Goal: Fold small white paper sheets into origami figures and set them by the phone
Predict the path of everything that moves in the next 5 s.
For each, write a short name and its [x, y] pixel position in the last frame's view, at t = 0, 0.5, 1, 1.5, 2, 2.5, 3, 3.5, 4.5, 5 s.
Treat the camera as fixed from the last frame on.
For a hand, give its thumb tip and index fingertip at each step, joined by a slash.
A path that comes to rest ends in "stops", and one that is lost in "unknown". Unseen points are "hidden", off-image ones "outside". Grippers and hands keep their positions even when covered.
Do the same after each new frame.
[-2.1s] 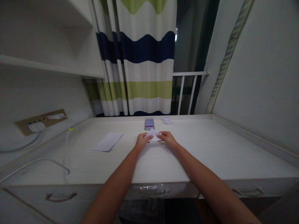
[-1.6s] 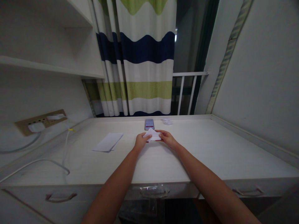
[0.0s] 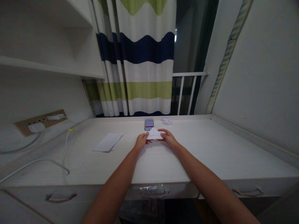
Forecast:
left hand: [150, 132]/[151, 136] [151, 135]/[153, 135] stops

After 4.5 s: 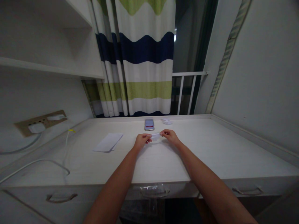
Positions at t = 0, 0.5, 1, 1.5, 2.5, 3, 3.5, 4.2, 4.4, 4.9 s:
right hand: [160, 134]/[160, 135] [160, 135]/[160, 136] [160, 134]/[160, 135] [158, 136]/[157, 137] [156, 139]/[156, 140] [156, 138]/[156, 139] [156, 136]/[156, 137] [158, 133]/[158, 135] [159, 133]/[160, 135] [156, 137]/[156, 137]

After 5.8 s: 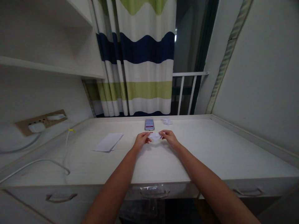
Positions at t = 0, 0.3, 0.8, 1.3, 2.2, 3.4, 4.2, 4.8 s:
left hand: [151, 133]/[153, 134] [151, 133]/[153, 134] [154, 136]/[153, 136] [151, 134]/[150, 134] [156, 139]/[154, 138] [156, 140]/[153, 135] [156, 140]/[154, 135] [157, 143]/[156, 136]
right hand: [159, 133]/[159, 135] [158, 135]/[158, 136] [157, 136]/[157, 137] [158, 135]/[156, 136] [157, 136]/[160, 131] [156, 138]/[156, 132] [157, 139]/[157, 135] [158, 139]/[157, 137]

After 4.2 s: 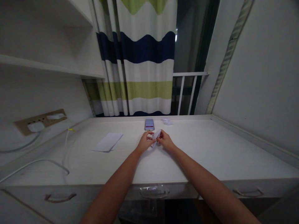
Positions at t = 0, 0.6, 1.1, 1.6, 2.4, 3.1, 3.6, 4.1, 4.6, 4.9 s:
left hand: [157, 140]/[154, 135] [157, 143]/[157, 136] [155, 140]/[155, 135] [153, 138]/[153, 134] [151, 135]/[154, 133] [154, 137]/[151, 134] [156, 140]/[152, 135] [156, 139]/[155, 141] [157, 140]/[155, 144] [157, 139]/[155, 144]

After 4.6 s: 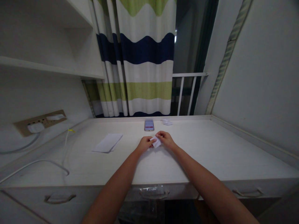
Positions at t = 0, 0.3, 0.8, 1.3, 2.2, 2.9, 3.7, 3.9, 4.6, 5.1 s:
folded white origami paper: [156, 142] [156, 141] [154, 139] [154, 138] [154, 136] [154, 137] [154, 137] [152, 137] [153, 142] [152, 142]
left hand: [157, 140]/[155, 144] [157, 139]/[155, 144] [154, 136]/[154, 140] [153, 136]/[154, 137] [156, 141]/[155, 137] [154, 141]/[155, 138] [152, 136]/[151, 135] [150, 135]/[149, 134] [154, 137]/[151, 137] [153, 138]/[150, 136]

